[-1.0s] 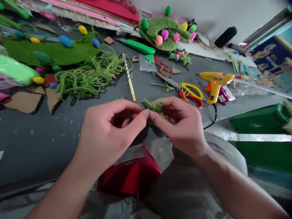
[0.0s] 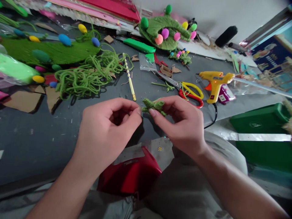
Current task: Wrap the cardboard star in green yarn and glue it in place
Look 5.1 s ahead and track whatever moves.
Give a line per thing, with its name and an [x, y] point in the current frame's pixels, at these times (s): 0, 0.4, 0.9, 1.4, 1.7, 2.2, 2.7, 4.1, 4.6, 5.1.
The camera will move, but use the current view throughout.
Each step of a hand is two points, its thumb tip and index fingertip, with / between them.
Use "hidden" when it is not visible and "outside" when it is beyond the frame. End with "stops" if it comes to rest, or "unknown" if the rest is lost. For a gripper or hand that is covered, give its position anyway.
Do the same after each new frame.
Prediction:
small green yarn-wrapped star: [153, 107] [157, 104] [162, 101] [161, 100] [161, 101] [166, 99] [167, 97] [187, 79] [165, 91] [157, 102]
right hand: [152, 111]/[155, 109] [156, 107]/[159, 105] [160, 103]/[167, 104] [158, 102]/[165, 105] [160, 103]/[164, 106] [166, 98]/[171, 104] [168, 96]/[174, 101] [189, 77]/[196, 85] [167, 89]/[171, 93] [158, 102]/[161, 104]

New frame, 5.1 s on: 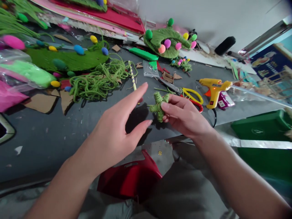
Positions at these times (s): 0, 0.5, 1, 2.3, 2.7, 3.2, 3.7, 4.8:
small green yarn-wrapped star: [159, 106] [156, 113] [158, 110] [171, 103] [181, 90] [147, 111] [157, 106] [166, 88]
left hand: [146, 121]/[148, 84] [147, 118]/[155, 118] [143, 110]/[145, 113] [147, 116]/[147, 119] [141, 114]/[146, 104] [153, 114]/[149, 102] unknown
right hand: [160, 107]/[163, 108] [160, 115]/[160, 113] [162, 103]/[162, 111] [176, 93]/[173, 103] [185, 79]/[177, 89] [148, 110]/[144, 107] [161, 109]/[157, 99] [173, 92]/[171, 76]

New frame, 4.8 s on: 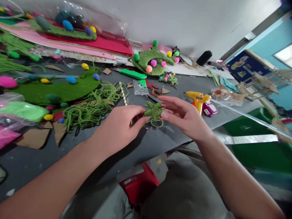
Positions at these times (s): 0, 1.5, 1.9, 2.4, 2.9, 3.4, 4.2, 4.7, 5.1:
small green yarn-wrapped star: [154, 111] [157, 113] [158, 112] [158, 114] [155, 104] [155, 107] [155, 110] [154, 106] [152, 104]
left hand: [149, 118]/[144, 121] [150, 119]/[149, 121] [154, 114]/[152, 118] [157, 115]/[153, 118] [154, 106]/[149, 110] [154, 108]/[148, 112] [155, 112]/[150, 117] [154, 109]/[148, 113] [154, 107]/[147, 110]
right hand: [160, 115]/[158, 99] [167, 113]/[164, 110] [167, 115]/[164, 111] [166, 117]/[165, 113] [172, 104]/[171, 103] [163, 111]/[162, 109] [164, 114]/[159, 110] [165, 111]/[161, 103] [163, 113]/[159, 104]

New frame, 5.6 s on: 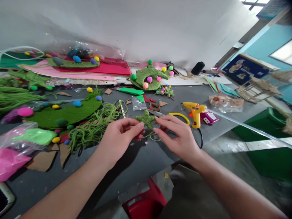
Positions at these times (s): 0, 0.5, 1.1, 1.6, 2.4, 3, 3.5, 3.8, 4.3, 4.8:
small green yarn-wrapped star: [146, 119] [151, 124] [161, 121] [175, 111] [165, 127] [187, 107] [167, 120] [158, 130] [161, 126] [164, 117]
left hand: [148, 124]/[143, 127] [150, 126]/[146, 128] [156, 136]/[151, 136] [152, 160]/[159, 165] [158, 143]/[157, 146] [161, 166]/[163, 174] [152, 131]/[150, 119] [156, 132]/[156, 129] [152, 130]/[150, 141] [151, 130]/[150, 138]
right hand: [156, 130]/[153, 121] [158, 128]/[155, 120] [166, 124]/[167, 119] [178, 112]/[182, 110] [173, 130]/[175, 123] [191, 111]/[195, 107] [174, 123]/[173, 116] [164, 130]/[163, 123] [169, 126]/[167, 121] [170, 116]/[170, 113]

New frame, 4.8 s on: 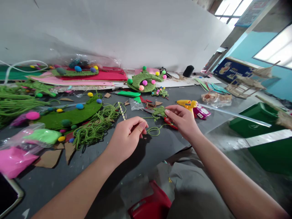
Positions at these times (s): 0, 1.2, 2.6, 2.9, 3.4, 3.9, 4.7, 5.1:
small green yarn-wrapped star: [159, 113] [165, 108] [142, 126] stops
left hand: [148, 122]/[148, 131] [148, 132]/[148, 136] [108, 94]/[141, 100] [120, 100]/[155, 110] [130, 104]/[158, 118] [127, 102]/[157, 119] [114, 97]/[148, 113] [114, 97]/[150, 110]
right hand: [165, 111]/[165, 109] [170, 108]/[171, 106] [150, 117]/[148, 111] [141, 123]/[145, 118] [153, 111]/[156, 118] [162, 108]/[162, 115] [164, 106]/[170, 116] [148, 121]/[147, 110]

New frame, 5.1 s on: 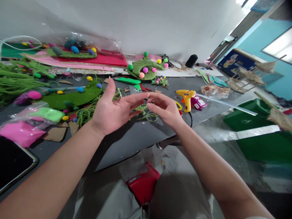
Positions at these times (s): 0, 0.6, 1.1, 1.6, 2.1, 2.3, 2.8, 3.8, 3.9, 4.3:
left hand: [115, 79]/[149, 95] [117, 80]/[149, 94] [122, 81]/[149, 101] [148, 108]/[143, 96] [148, 108]/[142, 98] [148, 109]/[143, 99] [150, 109]/[144, 100] [150, 113]/[143, 101] stops
right hand: [147, 105]/[146, 96] [149, 97]/[145, 102] [160, 90]/[157, 96] [150, 103]/[149, 104] [146, 110]/[148, 110] [148, 110]/[150, 110] [154, 98]/[159, 109] [147, 112]/[150, 115] stops

